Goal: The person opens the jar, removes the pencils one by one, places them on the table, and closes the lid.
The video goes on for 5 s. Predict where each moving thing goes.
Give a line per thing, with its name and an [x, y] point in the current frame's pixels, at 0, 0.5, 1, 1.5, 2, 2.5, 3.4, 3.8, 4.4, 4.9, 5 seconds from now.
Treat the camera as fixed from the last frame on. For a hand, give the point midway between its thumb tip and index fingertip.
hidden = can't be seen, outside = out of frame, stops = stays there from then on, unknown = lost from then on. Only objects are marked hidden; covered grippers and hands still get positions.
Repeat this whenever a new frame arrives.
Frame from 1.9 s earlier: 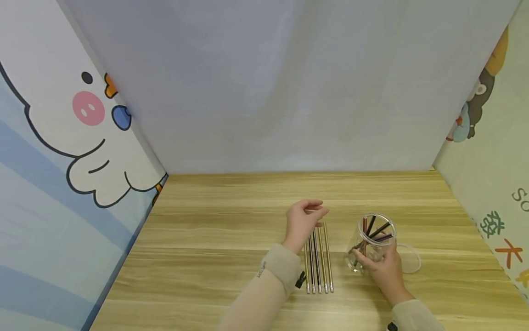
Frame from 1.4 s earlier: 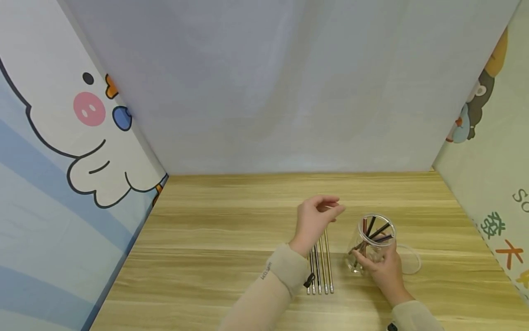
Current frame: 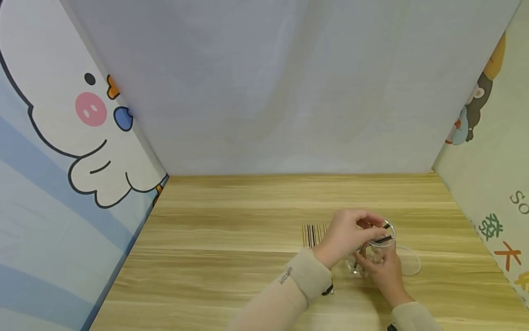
purple pencil: [378, 242] hidden hidden hidden [376, 236] [372, 226] [377, 211] [364, 207] [335, 206] [314, 219] [310, 221]
left hand: [376, 224] [381, 230] [381, 233] [379, 230] [373, 220] [372, 202] [368, 184] [357, 181] [331, 180] [310, 186] [308, 188]

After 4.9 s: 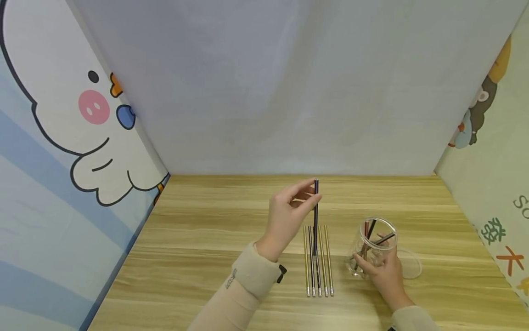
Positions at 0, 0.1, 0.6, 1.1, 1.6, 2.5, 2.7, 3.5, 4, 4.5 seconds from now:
purple pencil: [316, 221] hidden [310, 233] [300, 246] [297, 256] [300, 259] stops
left hand: [313, 187] [310, 190] [301, 202] [294, 212] [293, 220] [296, 226] [296, 227] stops

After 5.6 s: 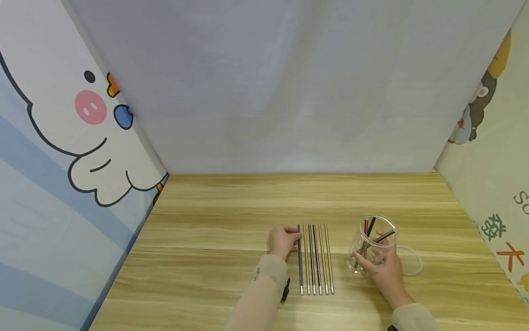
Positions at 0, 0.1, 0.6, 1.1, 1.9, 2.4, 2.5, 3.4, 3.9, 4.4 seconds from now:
black pencil: [378, 241] [378, 241] [378, 241] [378, 241] [378, 241] [378, 241] [378, 241] [378, 241] [388, 232] [388, 231]
left hand: [296, 229] [295, 229] [297, 221] [310, 213] [337, 207] [358, 212] [362, 214] [379, 225] stops

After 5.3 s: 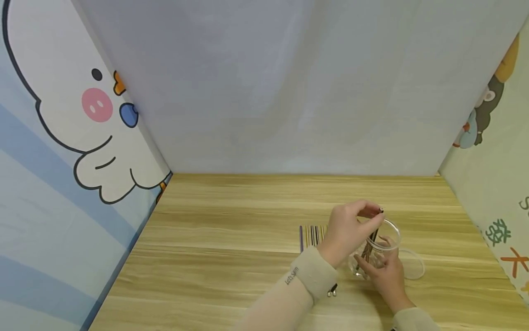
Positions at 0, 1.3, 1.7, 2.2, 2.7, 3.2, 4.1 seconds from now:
black pencil: [372, 236] [367, 212] [359, 207] [347, 200] [326, 209] [316, 226] [300, 242]
left hand: [372, 210] [354, 183] [345, 177] [327, 168] [312, 173] [307, 187] [294, 206]

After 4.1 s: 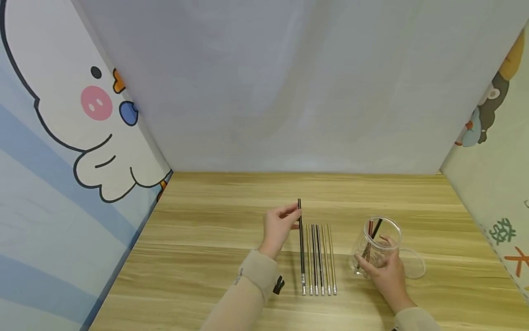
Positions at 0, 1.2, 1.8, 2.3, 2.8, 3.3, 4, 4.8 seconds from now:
black pencil: [302, 241] [295, 255] [297, 256] [296, 258] [297, 258] [298, 252] stops
left hand: [295, 205] [295, 222] [294, 227] [294, 227] [294, 227] [290, 219] [311, 207] [352, 208]

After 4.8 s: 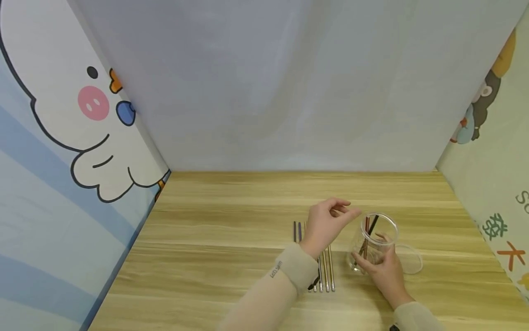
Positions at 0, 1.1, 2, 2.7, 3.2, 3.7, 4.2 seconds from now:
red pencil: [367, 235] [365, 239] [371, 231] [368, 226] [362, 211] [353, 199] [340, 188]
left hand: [348, 205] [362, 213] [357, 200] [356, 196] [347, 178] [334, 165] [319, 159]

